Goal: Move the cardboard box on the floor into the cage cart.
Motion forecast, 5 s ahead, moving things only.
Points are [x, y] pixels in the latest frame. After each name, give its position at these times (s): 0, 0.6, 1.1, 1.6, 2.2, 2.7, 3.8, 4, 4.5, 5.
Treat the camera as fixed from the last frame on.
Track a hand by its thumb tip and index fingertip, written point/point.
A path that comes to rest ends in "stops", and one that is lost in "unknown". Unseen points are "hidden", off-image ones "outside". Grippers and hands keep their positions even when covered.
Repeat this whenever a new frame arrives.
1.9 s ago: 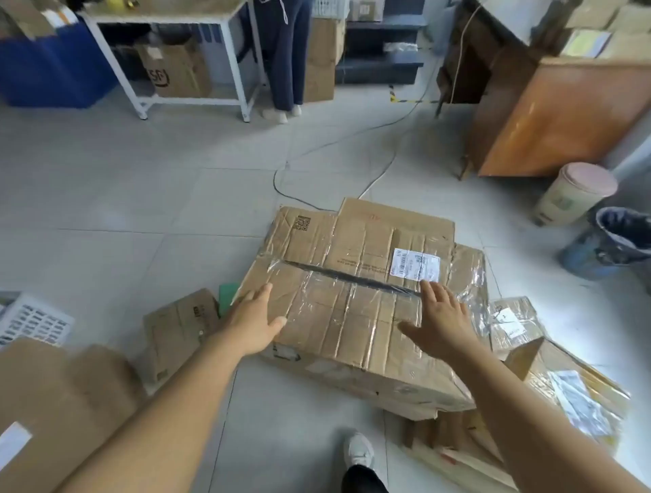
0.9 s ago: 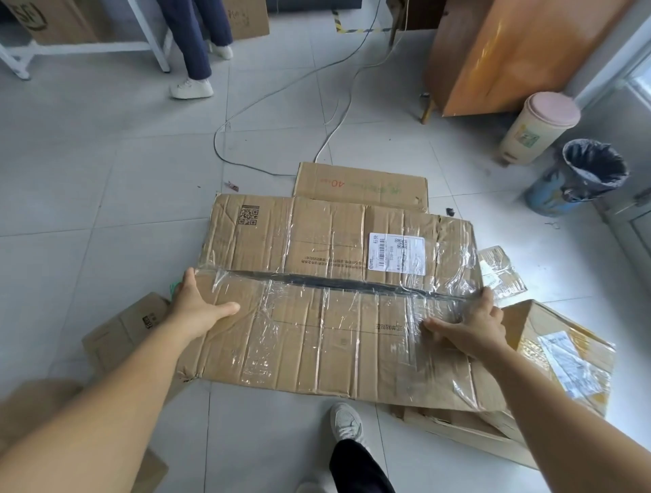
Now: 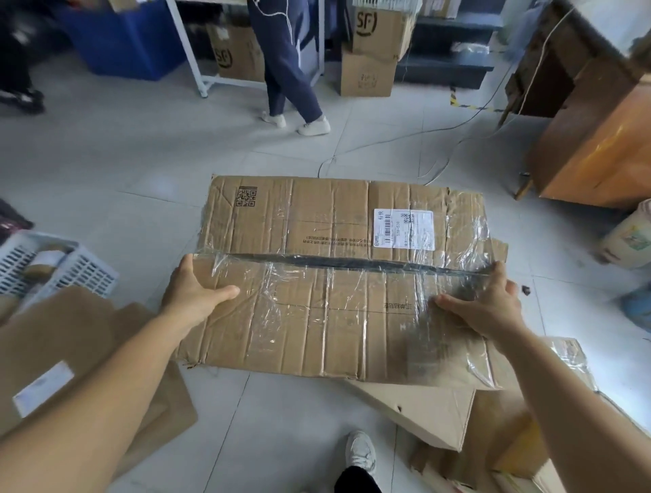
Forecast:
worn cardboard box with clear tape and dark seam: [346, 264] [187, 282] outside outside hidden hidden hidden hidden hidden hidden
left hand: [239, 287]/[189, 251] [46, 388]/outside outside unknown
right hand: [429, 298]/[492, 261] [293, 272]/[327, 219] [148, 313]/[168, 247] outside unknown

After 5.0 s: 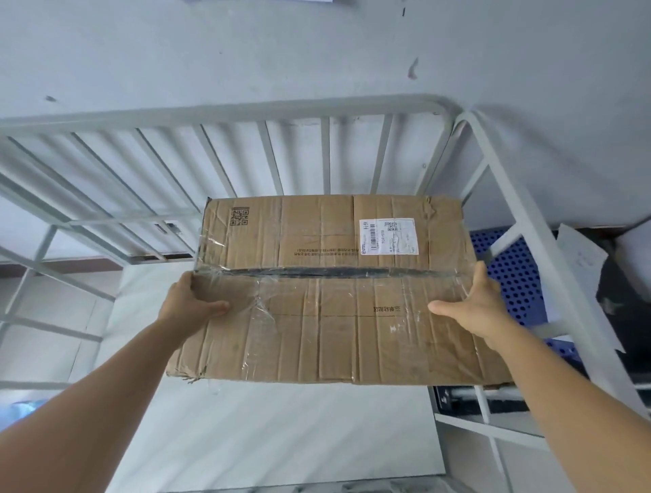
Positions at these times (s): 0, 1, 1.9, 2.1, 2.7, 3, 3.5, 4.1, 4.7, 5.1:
worn cardboard box with clear tape and dark seam: [336, 272] [337, 286] [335, 271] stops
left hand: [230, 310]/[197, 280] [274, 307]/[251, 291] [289, 293]/[270, 267] [305, 291]/[288, 261] [363, 336]/[357, 273] [411, 447]/[421, 350] outside unknown
right hand: [428, 305]/[481, 260] [390, 297]/[419, 268] [380, 291]/[403, 258] [373, 292]/[394, 255] [399, 348]/[441, 287] [442, 472]/[550, 416] unknown

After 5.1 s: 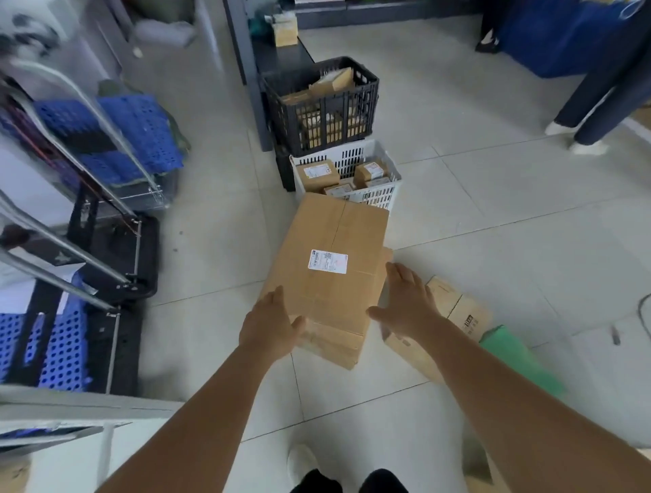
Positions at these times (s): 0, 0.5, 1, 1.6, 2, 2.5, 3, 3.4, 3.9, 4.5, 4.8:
smooth cardboard box with central white label: [328, 262] [328, 262] [328, 262] [329, 257] [327, 264] [327, 266] [314, 254] [283, 243] [205, 206] hidden hidden
left hand: [303, 311]/[278, 281] [314, 281]/[284, 272] [329, 298]/[297, 307] [319, 304]/[282, 305] [305, 310]/[276, 318] [304, 312]/[286, 323] [282, 307]/[257, 322] [222, 320]/[181, 339] [16, 377]/outside unknown
right hand: [365, 305]/[390, 258] [365, 245]/[372, 211] [362, 237]/[362, 210] [359, 233]/[362, 206] [357, 241]/[369, 219] [355, 241]/[358, 216] [349, 225]/[355, 197] [338, 209]/[349, 170] [319, 156]/[343, 95] [53, 43]/outside unknown

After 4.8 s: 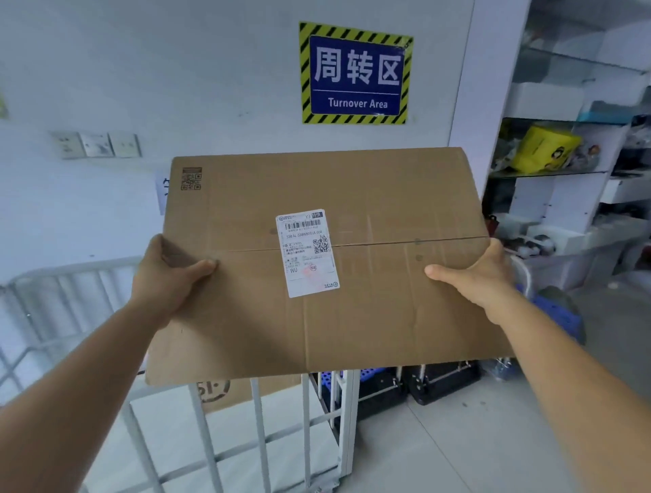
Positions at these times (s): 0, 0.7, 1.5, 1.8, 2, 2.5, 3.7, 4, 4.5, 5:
smooth cardboard box with central white label: [328, 249] [105, 241] [59, 298] [52, 316] [47, 324] [68, 342] [112, 375] [117, 378] [121, 381] [115, 376]
left hand: [215, 259]/[185, 250] outside outside outside outside outside [52, 393]/[38, 389] [57, 397]/[46, 390] [63, 400]/[45, 395] [72, 394]/[57, 387]
right hand: [420, 266]/[484, 241] [194, 247]/[248, 222] [129, 290]/[173, 270] [120, 309]/[165, 288] [108, 318]/[157, 300] [122, 339]/[165, 325] [156, 374]/[183, 360] [160, 376]/[186, 362] [164, 378]/[189, 363] [144, 376]/[168, 360]

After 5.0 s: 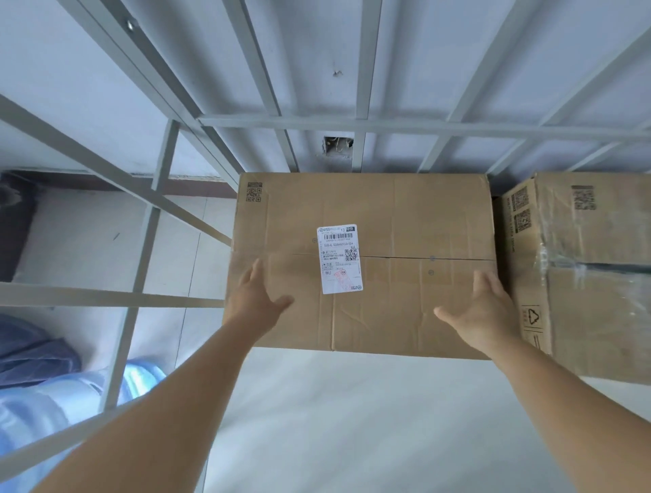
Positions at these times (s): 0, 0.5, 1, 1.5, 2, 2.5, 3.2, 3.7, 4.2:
left hand: [290, 295]/[255, 255] [317, 378]/[285, 272] unknown
right hand: [433, 303]/[481, 267] [458, 414]/[532, 305] unknown

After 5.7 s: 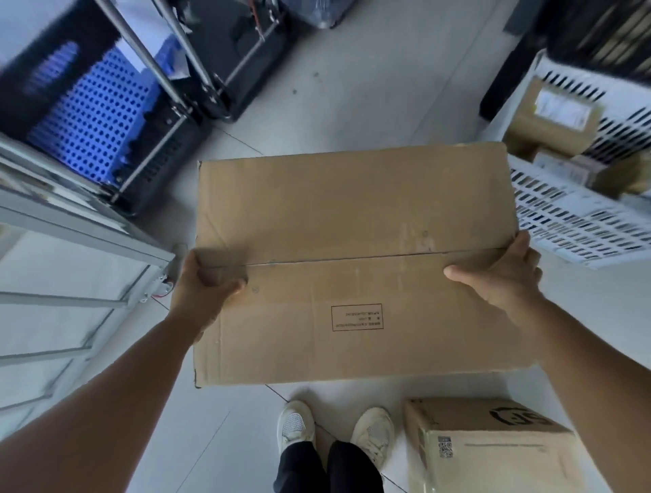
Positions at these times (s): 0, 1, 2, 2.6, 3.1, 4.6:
plain cardboard box with printed rectangular stamp: [358, 259] outside hidden hidden hidden outside

